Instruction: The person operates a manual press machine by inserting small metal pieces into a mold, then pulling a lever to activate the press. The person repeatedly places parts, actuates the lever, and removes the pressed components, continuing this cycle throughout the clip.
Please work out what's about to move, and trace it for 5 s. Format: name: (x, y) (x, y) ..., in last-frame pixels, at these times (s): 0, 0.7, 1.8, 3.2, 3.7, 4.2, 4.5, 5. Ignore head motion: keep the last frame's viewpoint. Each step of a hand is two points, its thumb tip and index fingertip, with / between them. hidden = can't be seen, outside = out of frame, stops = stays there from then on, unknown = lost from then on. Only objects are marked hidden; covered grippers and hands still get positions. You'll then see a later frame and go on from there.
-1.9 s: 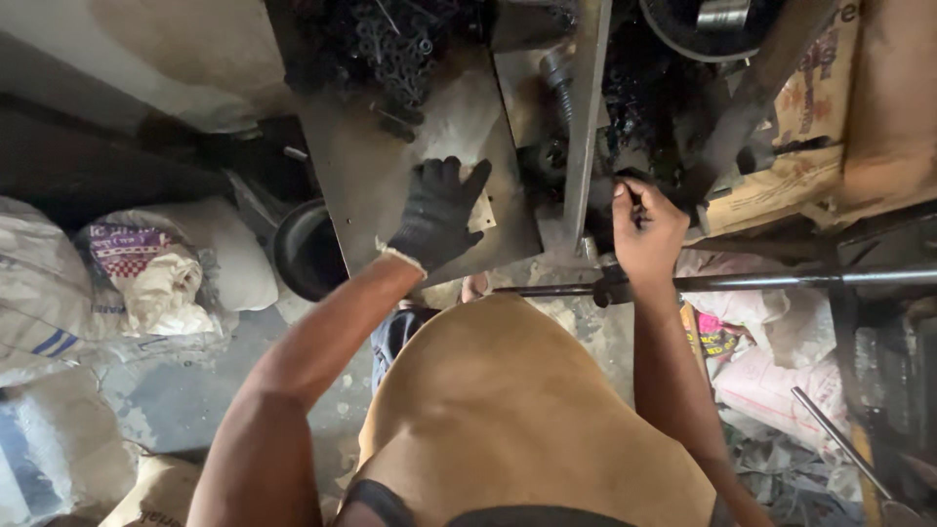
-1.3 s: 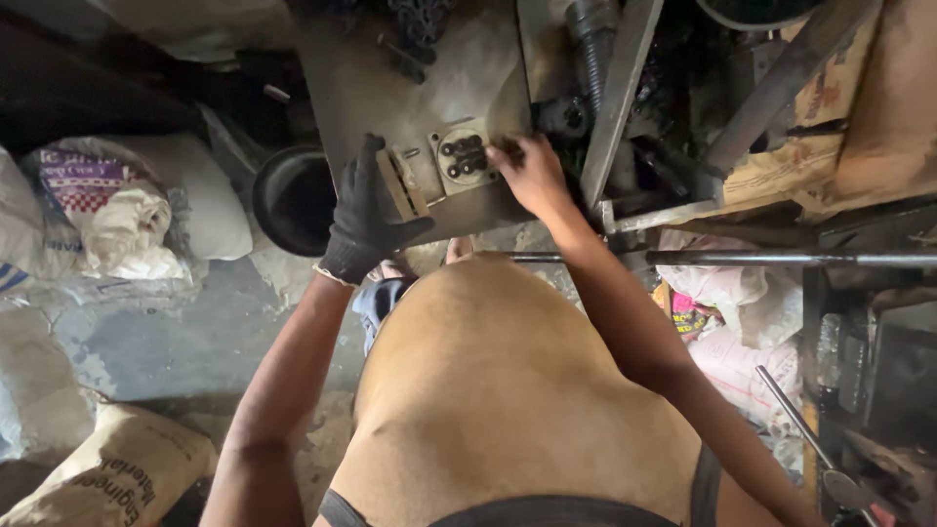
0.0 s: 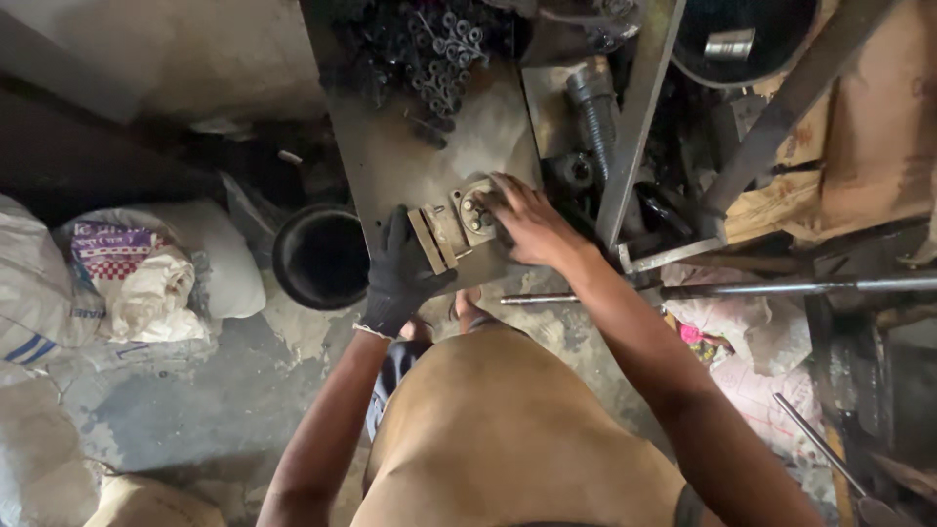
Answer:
brass mold half with guide pins: (435, 237) (437, 229) (523, 85) hidden hidden hidden hidden hidden
brass mold half with cavities: (479, 211) (472, 234) (539, 91) hidden hidden hidden hidden hidden
long steel screw handle bar: (725, 291) (725, 291) (725, 291) (725, 291) (725, 278) (680, 276) (706, 279) (706, 282)
left hand: (454, 274)/(426, 225) (441, 269)/(419, 198) (539, 108)/(507, 85) (555, 66)/(539, 67) (457, 213)/(453, 193) (431, 268)/(428, 253) (433, 268)/(432, 255) (528, 320)/(529, 287)
right hand: (513, 238)/(484, 193) (469, 269)/(458, 199) (652, 196)/(668, 171) (664, 188)/(664, 189) (763, 292)/(771, 278) (550, 320)/(533, 297) (680, 311)/(663, 290) (869, 224)/(873, 224)

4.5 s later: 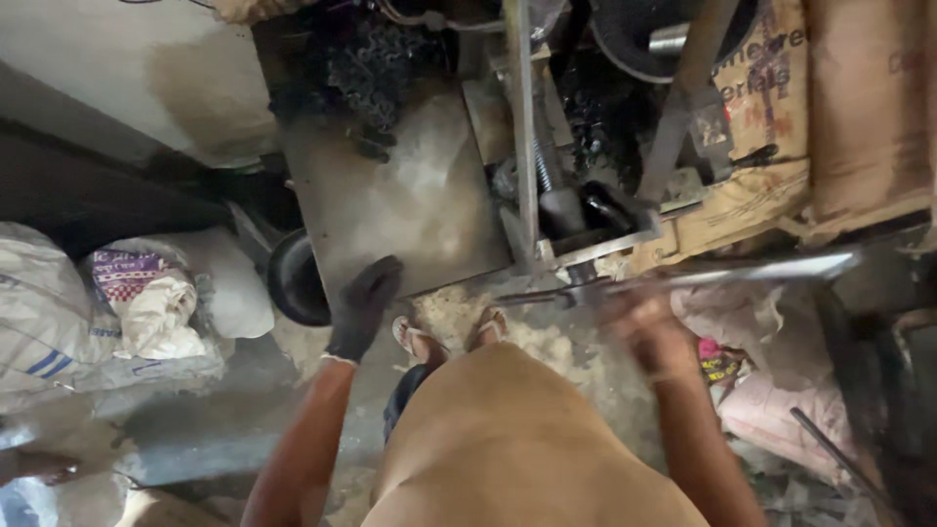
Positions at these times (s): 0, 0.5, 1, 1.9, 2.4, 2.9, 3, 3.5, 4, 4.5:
long steel screw handle bar: (674, 281) (677, 283) (635, 286) (591, 285) (567, 283) (555, 280) (557, 277) (566, 287) (571, 287) (573, 289)
black switch lever: (754, 157) (754, 157) (754, 157) (754, 157) (768, 130) (695, 97) (692, 91) (701, 95) (704, 96) (710, 100)
left hand: (393, 279)/(394, 267) (508, 332)/(511, 300) (478, 339)/(455, 342) (498, 319)/(482, 316) (489, 316)/(485, 315) (485, 311)/(477, 309) (487, 311)/(478, 308) (512, 316)/(494, 319) (512, 311)/(499, 316) (519, 311)/(501, 320)
right hand: (640, 313)/(628, 294) (826, 212)/(831, 212) (782, 222)/(778, 220) (756, 211)/(743, 207) (773, 141)/(781, 121) (703, 97)/(704, 79) (700, 95)/(702, 80) (705, 95)/(703, 84) (708, 95)/(707, 81) (714, 89)/(708, 78)

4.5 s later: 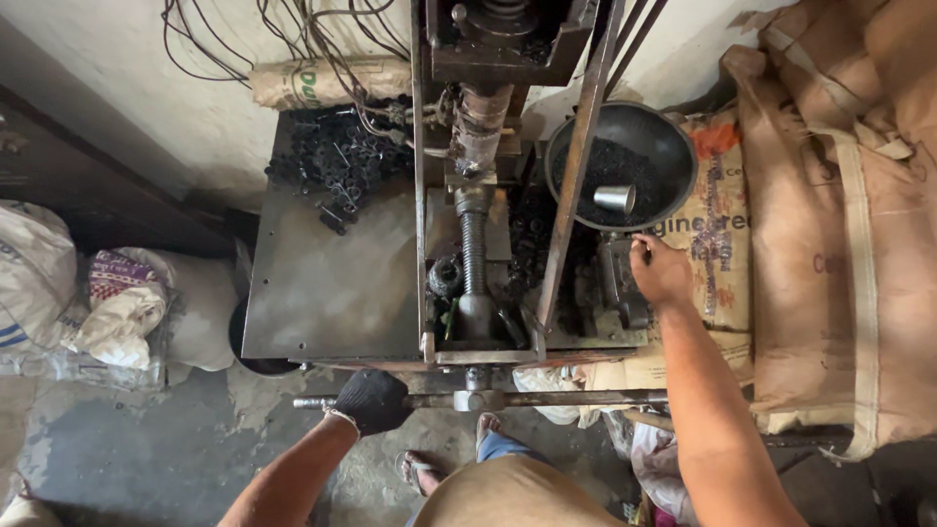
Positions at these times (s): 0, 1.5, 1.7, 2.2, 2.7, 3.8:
black switch lever: (644, 253) (652, 254) (655, 253) (651, 244) (674, 325) (662, 303)
left hand: (410, 403)/(393, 407) (414, 401)/(397, 400) (414, 401)/(399, 401) (416, 404)/(404, 405) (420, 403)/(406, 399) (359, 399)/(351, 396)
right hand: (636, 243)/(636, 234) (644, 243)/(643, 234) (651, 240)/(648, 232) (669, 238)/(666, 223) (667, 315)/(670, 305) (672, 294)/(663, 265)

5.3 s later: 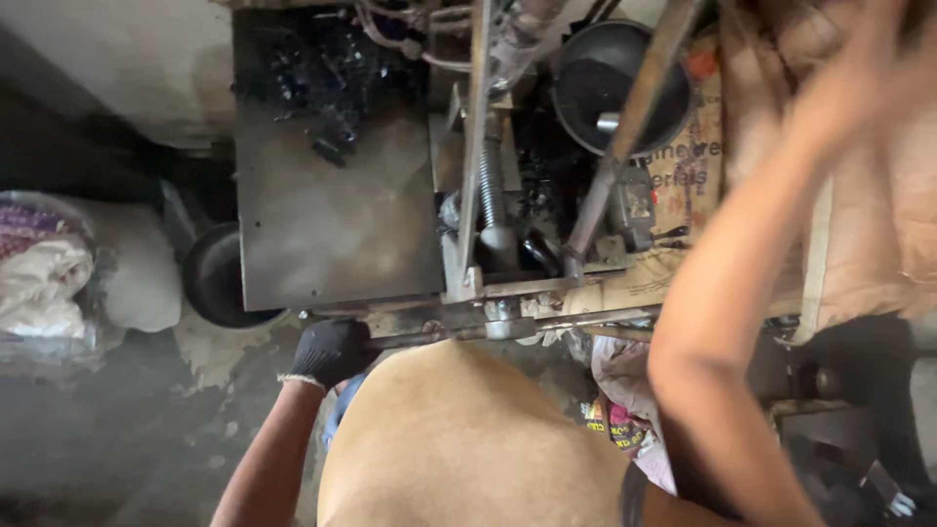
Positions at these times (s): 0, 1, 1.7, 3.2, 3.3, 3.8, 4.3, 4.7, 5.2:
brass mold half with guide pins: hidden hidden hidden hidden hidden (435, 142) (351, 247) (351, 246) (390, 243)
brass mold half with cavities: hidden hidden hidden hidden hidden (442, 152) (369, 251) (368, 245) (402, 246)
long steel screw handle bar: (501, 328) (621, 342) (592, 340) stops
left hand: (379, 349)/(362, 348) (443, 345)/(442, 324) (368, 312)/(372, 300) (485, 116)/(449, 92) (482, 112)/(450, 92) (432, 167)/(405, 132) (362, 284)/(330, 226) (380, 268)/(345, 221) (404, 265)/(406, 193)
right hand: (913, 45)/(921, 47) (801, 325)/(756, 318) (443, 332)/(449, 328) (531, 124)/(526, 124) (531, 127)/(527, 124) (541, 207)/(550, 189) (520, 251)/(528, 239) (518, 250)/(525, 244) (519, 242)/(525, 236)

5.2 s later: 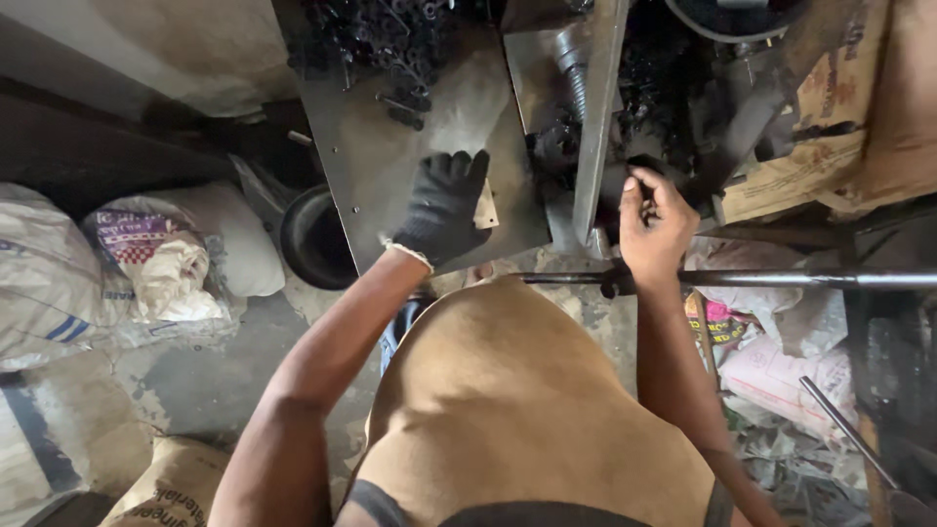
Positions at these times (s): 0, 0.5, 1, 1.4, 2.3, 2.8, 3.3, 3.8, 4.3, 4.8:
brass mold half with guide pins: (476, 208) (471, 216) (406, 239) (411, 232) (423, 232) (411, 229) (430, 210) (434, 207) (427, 219) (488, 83)
brass mold half with cavities: (488, 206) (490, 212) (460, 208) (465, 203) (471, 202) (465, 221) (441, 214) (446, 215) (443, 228) (506, 92)
black molded plastic cluster: hidden hidden (461, 206) (478, 156) (489, 88) (489, 88) (493, 98) hidden hidden hidden
left hand: (494, 228)/(485, 145) (477, 234)/(468, 160) (426, 280)/(363, 203) (433, 273)/(366, 203) (441, 271)/(381, 203) (429, 269)/(387, 200) (435, 231)/(411, 196) (440, 232)/(415, 186) (440, 246)/(404, 204) (515, 112)/(472, 92)
right hand: (630, 181)/(636, 172) (630, 183)/(637, 173) (477, 201)/(492, 186) (499, 157)/(505, 159) (513, 219)/(470, 166) (471, 260)/(437, 197) (492, 128)/(502, 101) (488, 71)/(485, 39) (530, 196)/(528, 170) (640, 174)/(655, 151)

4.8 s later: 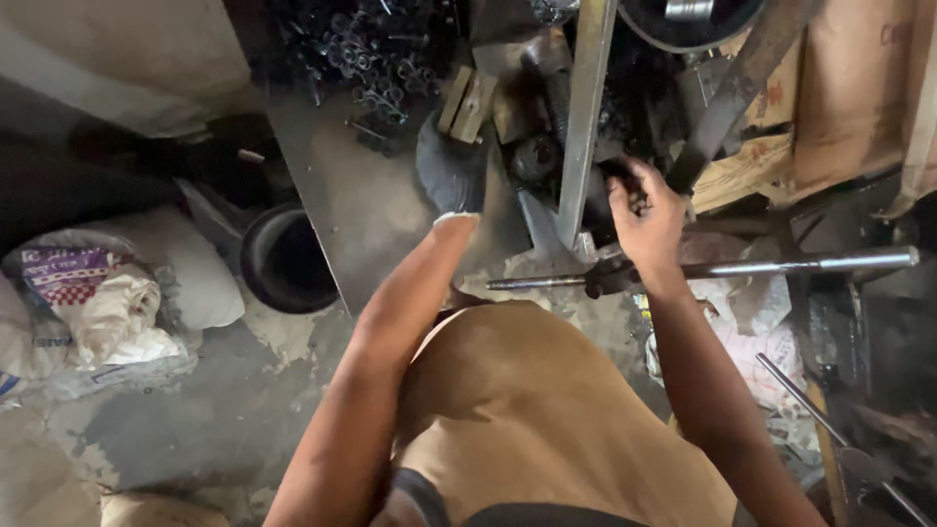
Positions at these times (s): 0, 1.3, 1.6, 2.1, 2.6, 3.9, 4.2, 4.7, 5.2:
long steel screw handle bar: (703, 271) (703, 271) (703, 271) (724, 258) (718, 262) (679, 258) (692, 262) (692, 272) (631, 265)
left hand: (487, 126)/(443, 109) (526, 42)/(509, 29) (516, 52)/(498, 30) (405, 114)/(407, 89) (404, 107)/(393, 93) (415, 279)/(412, 260) (422, 278)/(418, 258) (513, 317)/(511, 292) (472, 317)/(454, 315)
right hand: (612, 181)/(625, 158) (630, 180)/(632, 171) (633, 180)/(635, 168) (798, 282)/(813, 274) (771, 293)/(771, 285) (546, 313)/(535, 289) (652, 301)/(636, 284) (866, 210)/(876, 196) (803, 203)/(788, 198)

